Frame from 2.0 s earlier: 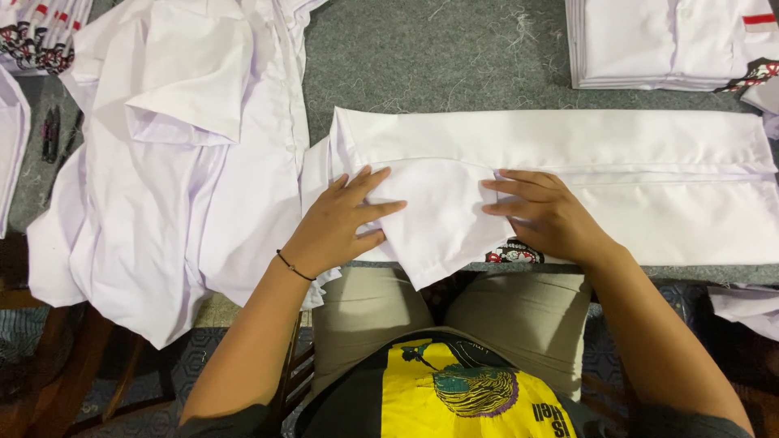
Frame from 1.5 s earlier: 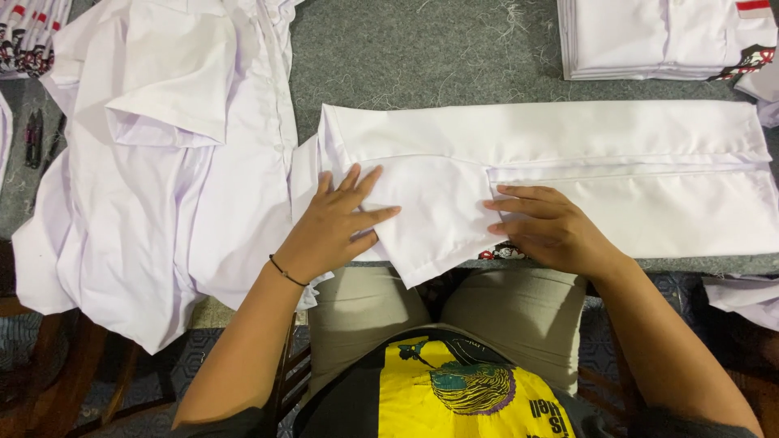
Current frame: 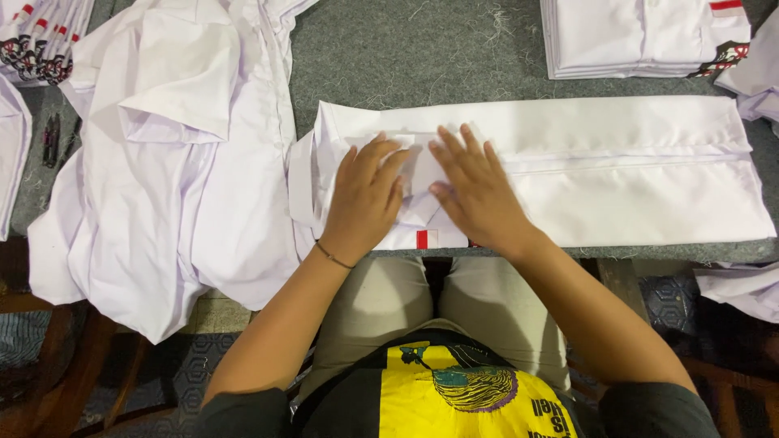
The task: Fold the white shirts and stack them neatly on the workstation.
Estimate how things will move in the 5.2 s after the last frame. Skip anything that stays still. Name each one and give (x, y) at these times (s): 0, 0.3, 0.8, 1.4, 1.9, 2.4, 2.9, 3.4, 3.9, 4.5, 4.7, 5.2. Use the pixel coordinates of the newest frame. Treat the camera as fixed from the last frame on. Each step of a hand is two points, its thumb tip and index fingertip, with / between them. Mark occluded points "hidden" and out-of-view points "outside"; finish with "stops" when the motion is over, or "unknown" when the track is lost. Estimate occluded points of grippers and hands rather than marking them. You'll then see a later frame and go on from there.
white shirt with black and red badge: (531, 176) (530, 175) (533, 177) (533, 177) (522, 178) (540, 172) (550, 174) (544, 165) (504, 164) (496, 162) (499, 165) (493, 170)
left hand: (398, 178)/(407, 152) (412, 187)/(406, 147) (410, 187)/(394, 147) (409, 188)/(397, 144) (413, 186)/(401, 143) (563, 167)/(580, 140) (679, 116)/(694, 82) (716, 92)/(720, 93) (618, 84)/(633, 93) (591, 74)/(612, 93) (619, 156)/(658, 137) (610, 150)/(625, 147)
right hand: (435, 184)/(432, 146) (427, 203)/(432, 156) (510, 186)/(523, 140) (686, 156)/(717, 131) (735, 173)/(752, 159) (760, 202)/(775, 206) (770, 192)/outside (746, 197)/(764, 190) (678, 206)/(669, 192) (652, 208)/(645, 208) (630, 225)/(643, 204) (604, 211)/(626, 177)

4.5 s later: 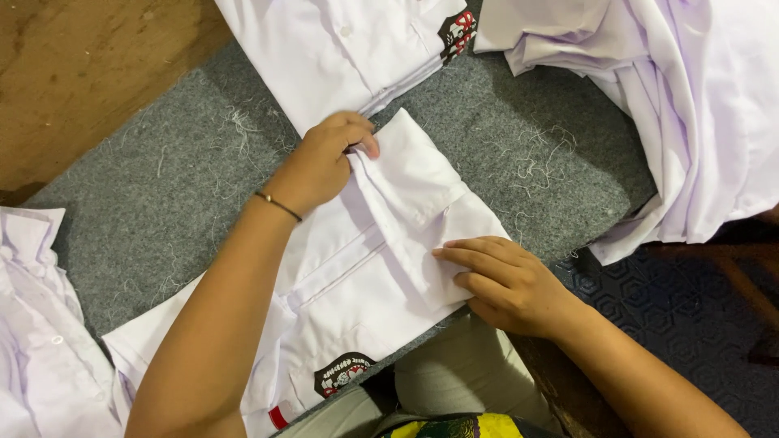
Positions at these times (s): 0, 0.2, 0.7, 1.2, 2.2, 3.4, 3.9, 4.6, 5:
white shirt with black and red badge: (326, 270) (329, 275) (330, 278) (327, 279) (330, 281) (314, 282) (313, 283) (310, 281) (309, 290)
left hand: (342, 149)/(376, 152) (413, 224)/(432, 188) (401, 223)/(410, 215) (399, 227)/(403, 224) (431, 109)/(378, 123) (411, 236)/(404, 236) (427, 216)/(407, 226) (409, 215)/(393, 218) (465, 194)/(457, 198)
right hand: (464, 278)/(457, 282) (453, 311)/(454, 277) (426, 299)/(431, 244) (462, 256)/(454, 224) (478, 298)/(470, 233) (465, 266)/(470, 208) (482, 252)/(504, 238) (493, 246)/(519, 255) (488, 247)/(517, 254)

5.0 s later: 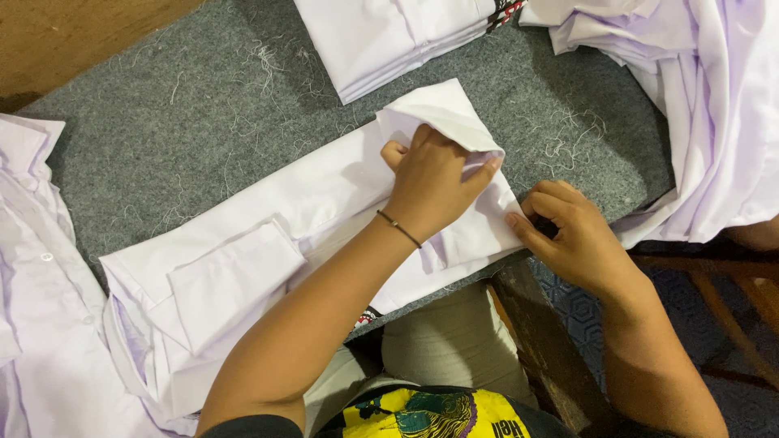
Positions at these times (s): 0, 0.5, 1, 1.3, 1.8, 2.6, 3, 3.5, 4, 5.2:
white shirt with black and red badge: (319, 241) (320, 241) (318, 241) (318, 240) (312, 242) (301, 246) (299, 246) (305, 245) (305, 243) (310, 241)
left hand: (495, 162)/(483, 167) (488, 155)/(481, 161) (477, 158)/(474, 161) (427, 162)/(402, 160) (432, 185)/(441, 185) (397, 191)/(416, 187) (409, 212)/(412, 186) (408, 210)/(414, 185) (414, 220)/(417, 189) (402, 196)/(418, 183)
right hand: (508, 217)/(534, 227) (510, 218)/(530, 232) (514, 215)/(535, 226) (514, 214)/(524, 208) (498, 197)/(501, 190) (448, 244)/(445, 223) (452, 222)/(452, 218) (444, 245)/(437, 232) (496, 202)/(496, 197) (518, 192)/(515, 183)

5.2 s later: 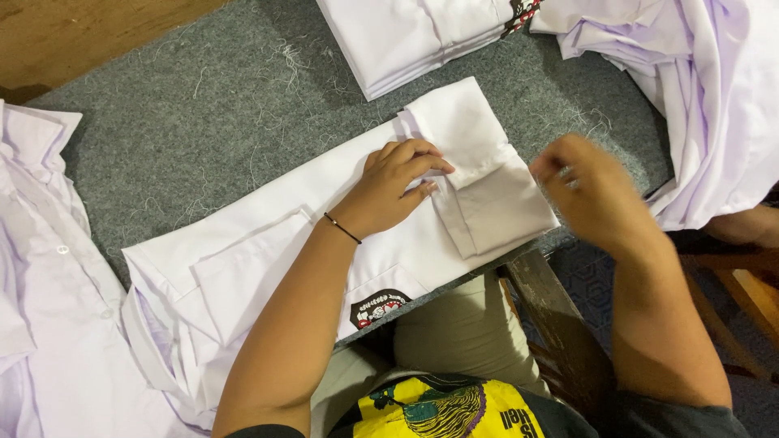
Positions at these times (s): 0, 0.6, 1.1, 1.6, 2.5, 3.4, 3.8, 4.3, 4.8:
left hand: (433, 185)/(447, 172) (410, 147)/(406, 111) (419, 175)/(426, 157) (423, 169)/(424, 166) (440, 194)/(413, 205) (392, 133)/(395, 133) (434, 186)/(435, 180) (376, 122)/(391, 144) (428, 186)/(439, 171)
right hand: (543, 179)/(540, 171) (455, 199)/(467, 143) (439, 227)/(450, 162) (440, 228)/(449, 162) (442, 228)/(446, 161) (444, 227)/(447, 160) (443, 227)/(447, 160) (455, 206)/(453, 161) (500, 164)/(510, 148)

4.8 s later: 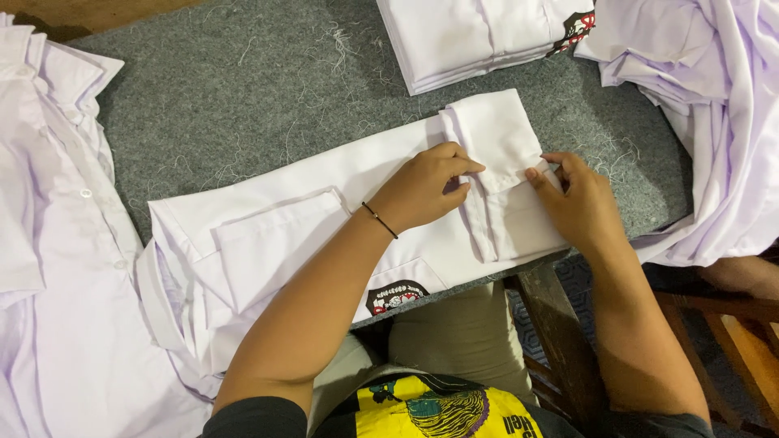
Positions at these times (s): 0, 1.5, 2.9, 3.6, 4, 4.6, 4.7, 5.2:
white shirt with black and red badge: (360, 217) (364, 215) (295, 254) (261, 255) (275, 248) stops
left hand: (463, 186)/(475, 172) (483, 220)/(495, 210) (275, 205)/(301, 194) (188, 252)/(205, 245) (193, 252)/(208, 249) (194, 249)/(208, 253) (195, 248)/(208, 251) (204, 241)/(214, 247)
right hand: (533, 175)/(544, 162) (558, 167)/(561, 154) (349, 299)/(338, 265) (309, 342)/(274, 316) (367, 298)/(338, 283) (373, 311)/(355, 305) (374, 305)/(355, 301) (358, 262)/(353, 249)

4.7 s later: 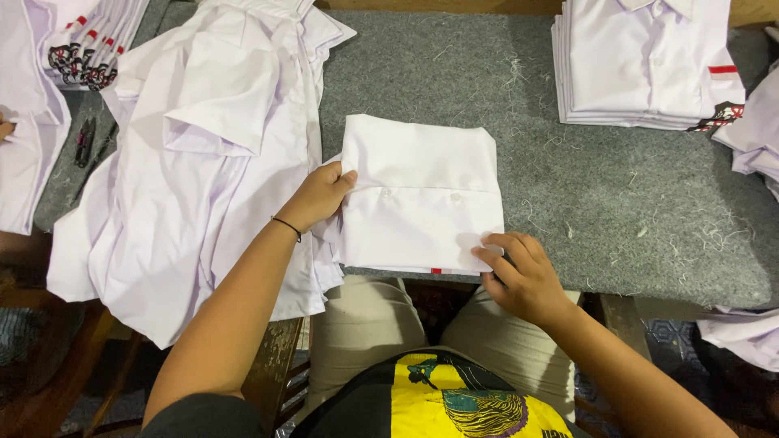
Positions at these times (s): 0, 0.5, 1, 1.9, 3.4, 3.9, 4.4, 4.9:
left hand: (349, 176)/(350, 185) (356, 175)/(355, 184) (354, 179)/(357, 186) (361, 210)/(361, 182) (347, 195)/(351, 194) (347, 194)/(350, 195) (344, 191)/(346, 196) (345, 188)/(345, 194)
right hand: (486, 264)/(477, 252) (501, 216)/(497, 207) (489, 129)/(486, 131) (428, 252)/(415, 217) (369, 177)/(369, 183) (371, 174)/(368, 175) (370, 175)/(366, 175) (361, 188)/(359, 189)

